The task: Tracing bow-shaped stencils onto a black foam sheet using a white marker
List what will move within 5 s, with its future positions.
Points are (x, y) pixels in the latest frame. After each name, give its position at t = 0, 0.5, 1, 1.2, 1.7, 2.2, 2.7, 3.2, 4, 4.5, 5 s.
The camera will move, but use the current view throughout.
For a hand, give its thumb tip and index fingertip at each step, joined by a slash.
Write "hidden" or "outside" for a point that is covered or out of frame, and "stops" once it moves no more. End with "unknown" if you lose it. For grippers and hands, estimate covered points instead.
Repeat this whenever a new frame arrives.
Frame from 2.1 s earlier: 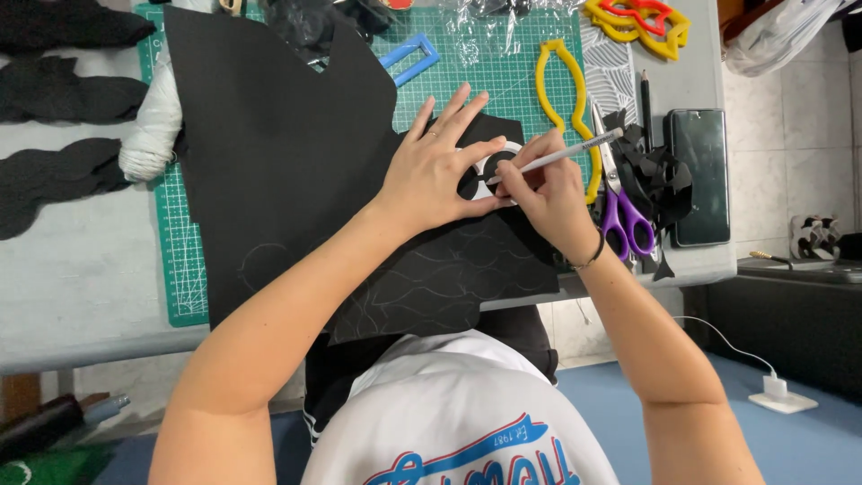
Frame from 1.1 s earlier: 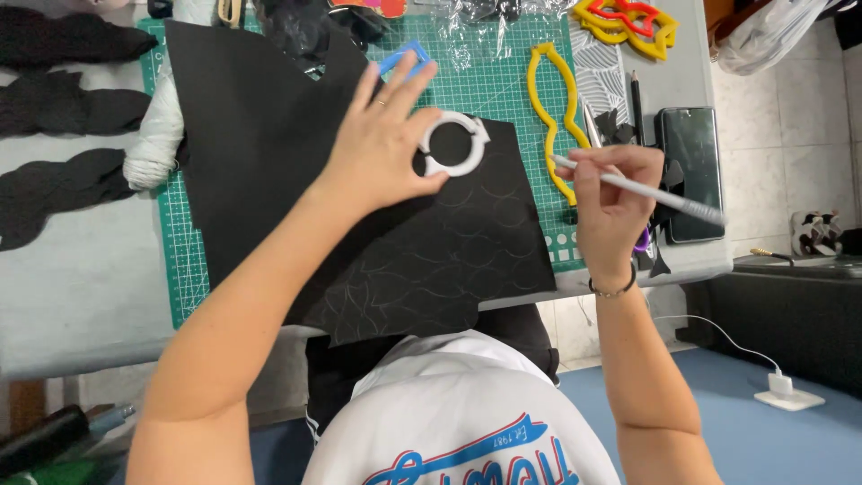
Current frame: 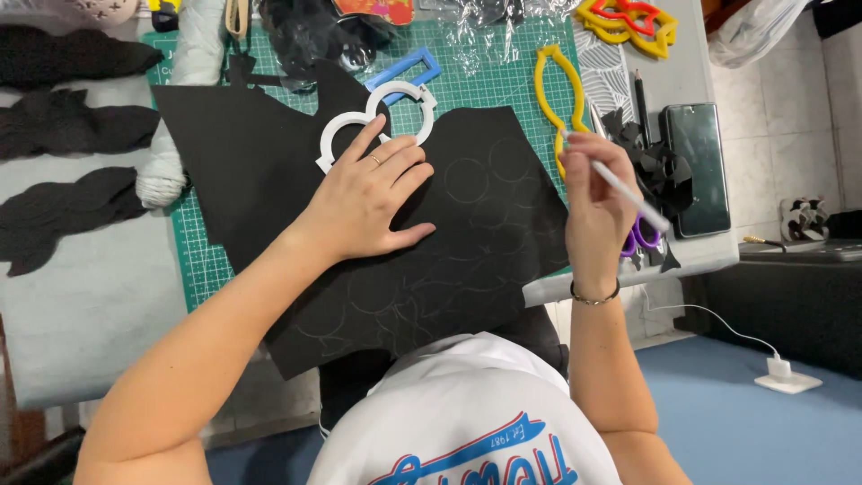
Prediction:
white marker pen: (614, 181) (556, 184) (548, 185) (551, 183) (557, 185) (555, 187) (595, 162) (598, 158) (605, 161) (595, 161) (557, 179)
right hand: (577, 150)/(566, 152) (516, 156)/(529, 168) (507, 156)/(523, 171) (510, 152)/(526, 167) (515, 157)/(531, 171) (513, 157)/(530, 172) (561, 128)/(575, 135) (549, 133)/(560, 144) (556, 137)/(566, 148) (551, 135)/(561, 149) (500, 154)/(517, 169)

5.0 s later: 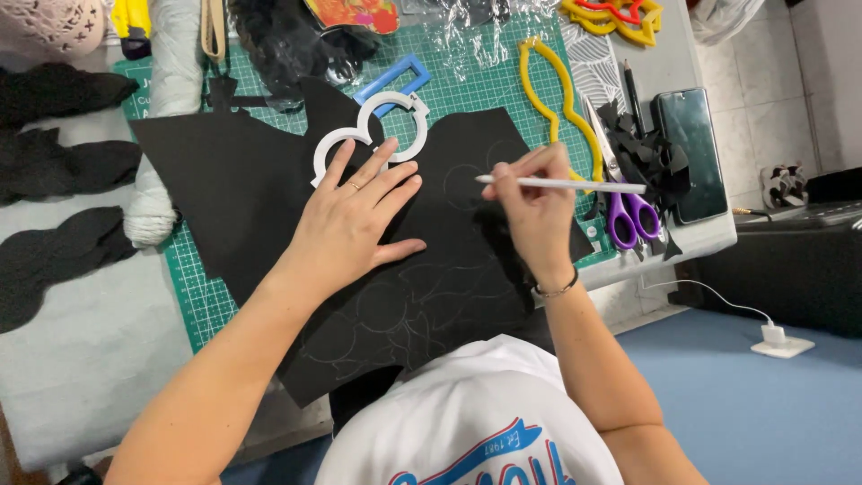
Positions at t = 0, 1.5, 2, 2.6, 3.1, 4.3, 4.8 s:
white marker pen: (560, 183) (513, 200) (520, 203) (514, 206) (639, 209) (528, 243) (514, 237)
white double-ring bow stencil: (370, 141) (368, 142) (368, 142) (369, 143) (378, 123) (420, 230) (419, 231)
large black foam sheet: (364, 234) (364, 234) (364, 234) (364, 234) (363, 210) (368, 205) (368, 205)
left hand: (428, 248)/(418, 181) (424, 248)/(413, 183) (424, 248)/(413, 183) (425, 248)/(414, 183) (421, 225)/(418, 156) (407, 280)/(377, 196) (402, 279)/(374, 213)
right hand: (500, 162)/(518, 176) (458, 183)/(477, 193) (465, 187)/(482, 198) (459, 188)/(475, 201) (592, 177)/(606, 188) (480, 242)/(484, 197) (456, 251)/(463, 195)

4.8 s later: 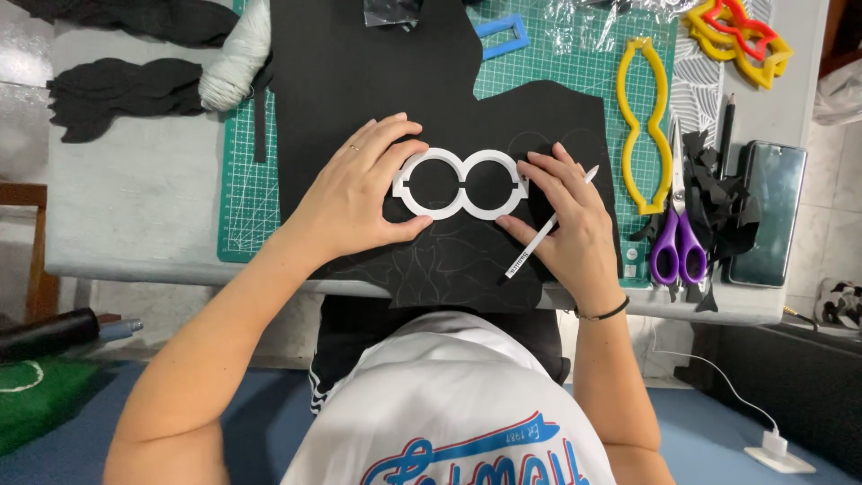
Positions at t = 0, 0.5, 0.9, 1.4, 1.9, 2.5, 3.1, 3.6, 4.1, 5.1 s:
white marker pen: (552, 222) (552, 223) (551, 218) (549, 219) (549, 219) (548, 215) (552, 215) (510, 132) (474, 153) (510, 188)
left hand: (429, 226)/(425, 150) (429, 229)/(425, 155) (428, 220)/(424, 147) (425, 212)/(425, 142) (429, 210)/(426, 141) (434, 216)/(432, 143) (435, 210)/(443, 145) stops
right hand: (490, 217)/(517, 164) (492, 218)/(517, 165) (490, 213)/(516, 161) (489, 212)/(516, 163) (489, 212)/(515, 162) (490, 213)/(514, 165) (500, 210)/(519, 166) (454, 153)/(474, 144) (419, 155)/(444, 161) (467, 163)/(486, 179)

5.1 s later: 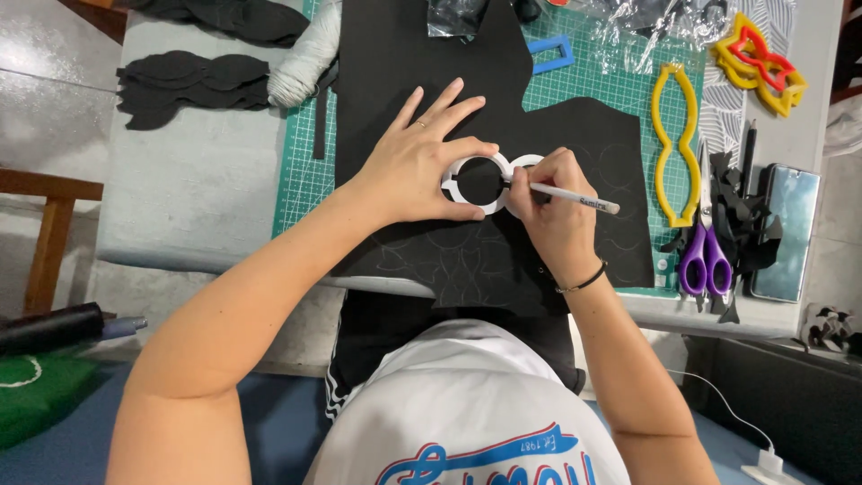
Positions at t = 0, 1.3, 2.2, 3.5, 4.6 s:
white marker pen: (562, 194) (529, 171) (531, 164) (546, 143) (578, 199)
right hand: (520, 169)/(538, 184) (477, 160)/(497, 170) (478, 166)/(498, 177) (501, 173)/(519, 171) (528, 218)/(537, 163)

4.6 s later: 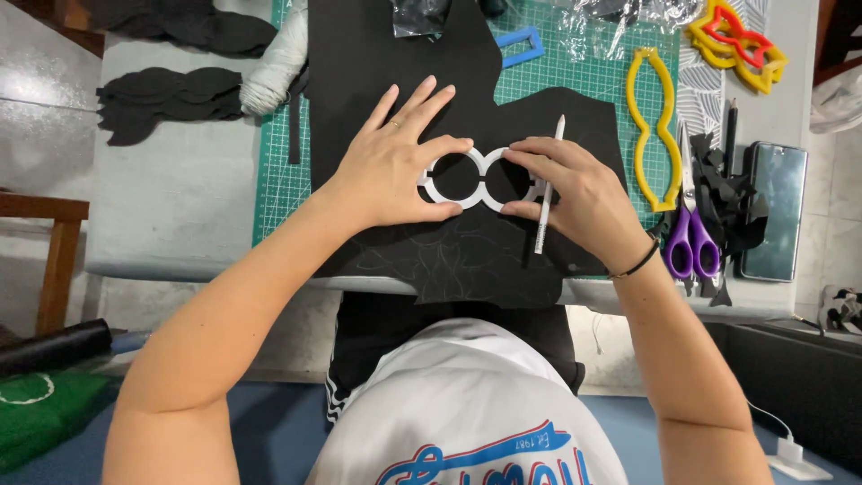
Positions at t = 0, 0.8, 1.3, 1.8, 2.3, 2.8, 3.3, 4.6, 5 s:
white marker pen: (550, 186) (609, 157) (562, 154) (555, 165) (582, 194) (588, 196) (557, 163) (572, 144) (573, 125)
left hand: (456, 208)/(468, 147) (494, 207)/(499, 153) stops
right hand: (502, 208)/(506, 153) (568, 140)/(558, 135) (513, 155)/(535, 157) (511, 157)/(529, 157) (544, 169)/(563, 183) (547, 172)/(565, 184) (510, 154)/(528, 161) (527, 171)/(547, 173) (530, 154)/(552, 150)

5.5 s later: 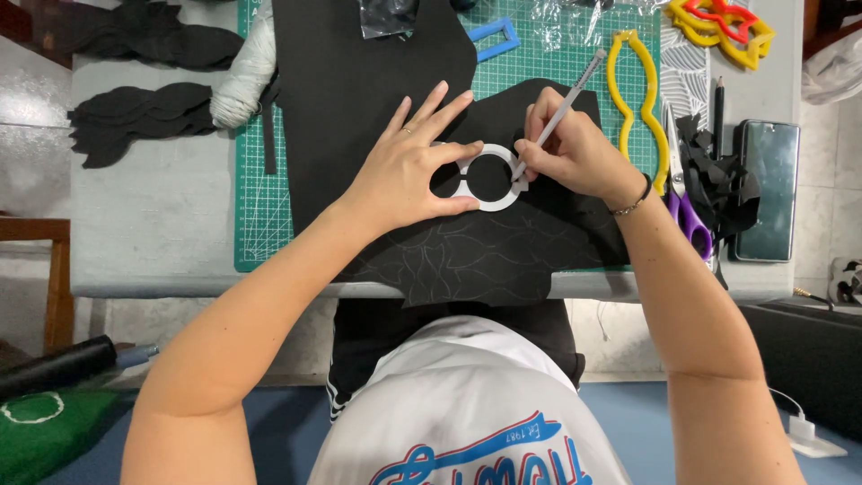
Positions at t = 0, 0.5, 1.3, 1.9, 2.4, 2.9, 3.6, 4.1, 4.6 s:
white marker pen: (558, 116) (536, 158) (660, 127) (597, 173) (589, 177) (587, 181) (593, 177) (595, 178) (535, 163)
white double-ring bow stencil: (463, 176) (464, 177) (392, 153) (371, 140) stops
left hand: (476, 206)/(481, 151) (476, 206)/(480, 155) (404, 179)/(402, 121) (406, 159)/(407, 96) (391, 204)/(404, 96) (390, 205)/(404, 83) stops
right hand: (516, 142)/(538, 139) (487, 176)/(509, 176) (633, 106)/(638, 111) (540, 155)/(559, 169) (534, 157)/(550, 171) (534, 158)/(553, 172) (534, 161)/(554, 175) (539, 160)/(556, 174) (477, 152)/(497, 165)

